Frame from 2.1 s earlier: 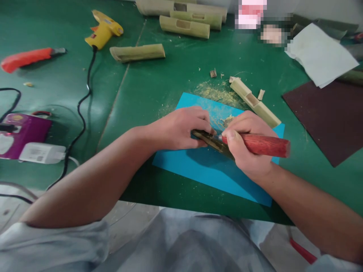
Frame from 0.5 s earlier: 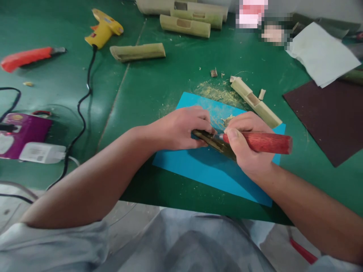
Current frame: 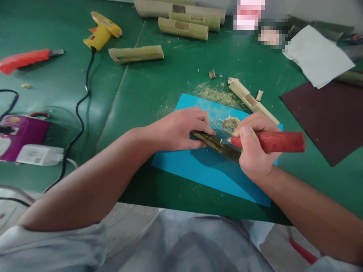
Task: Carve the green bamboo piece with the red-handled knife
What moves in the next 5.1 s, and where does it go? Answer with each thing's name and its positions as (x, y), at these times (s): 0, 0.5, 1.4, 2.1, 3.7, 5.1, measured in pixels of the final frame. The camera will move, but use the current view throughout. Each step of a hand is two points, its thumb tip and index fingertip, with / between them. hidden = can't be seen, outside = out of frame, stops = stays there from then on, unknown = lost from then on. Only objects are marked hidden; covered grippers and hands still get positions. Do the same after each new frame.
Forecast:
red-handled carving knife: (264, 141) (254, 140) (255, 142) (264, 145) hidden (190, 136)
right hand: (241, 126)/(239, 141) (226, 129)/(228, 140) (226, 130)/(229, 141) (243, 130)/(239, 142) (225, 148)/(226, 145) (226, 154)/(228, 149)

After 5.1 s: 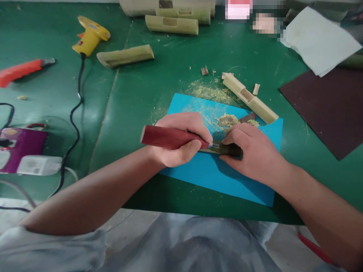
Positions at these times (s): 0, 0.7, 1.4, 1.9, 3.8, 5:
red-handled carving knife: (179, 139) (171, 138) (180, 144) (179, 143) (167, 138) hidden
left hand: (207, 145)/(210, 145) (204, 143)/(205, 147) (212, 149)/(210, 152) (211, 148)/(210, 151) (197, 142)/(197, 143) unknown

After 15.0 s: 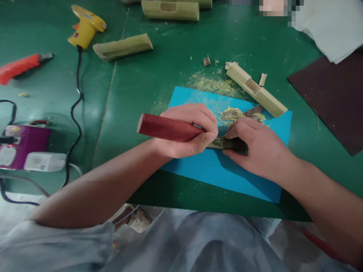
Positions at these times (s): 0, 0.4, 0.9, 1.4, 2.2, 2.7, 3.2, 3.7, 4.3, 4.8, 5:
red-handled carving knife: (177, 131) (167, 126) (164, 123) (165, 124) (164, 124) (164, 121) (163, 126) (177, 134) (174, 125) (182, 131) (185, 131)
dark green bamboo piece: (220, 143) (219, 143) (219, 143) (218, 142) (218, 143) (218, 143) (218, 144) (222, 143) (219, 138) (220, 135) (221, 135)
left hand: (221, 139)/(215, 142) (215, 133)/(209, 139) (210, 130)/(204, 137) (210, 131)/(207, 137) (210, 129)/(206, 137) (209, 130)/(206, 138) (209, 130)/(209, 137) (215, 145)/(215, 139) (209, 131)/(213, 126) (218, 142)/(218, 132) (220, 142)/(221, 133)
right hand: (228, 147)/(228, 145) (228, 148)/(229, 145) (228, 147)/(228, 144) (228, 147)/(228, 144) (228, 148)/(228, 144) (227, 148)/(228, 144) (227, 148)/(228, 145) (227, 148)/(227, 141) (227, 141)/(225, 133) (227, 139)/(223, 129) (226, 139)/(224, 129)

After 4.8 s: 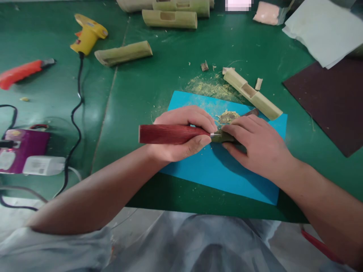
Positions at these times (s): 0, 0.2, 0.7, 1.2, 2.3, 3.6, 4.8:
red-handled carving knife: (180, 134) (183, 135) (183, 137) (179, 136) (156, 126) (184, 136) (163, 127)
left hand: (214, 145)/(215, 135) (217, 145)/(218, 136) (220, 147)/(220, 141) (218, 141)/(214, 144) (200, 131)/(197, 137) (218, 143)/(215, 140) (202, 134)/(194, 132)

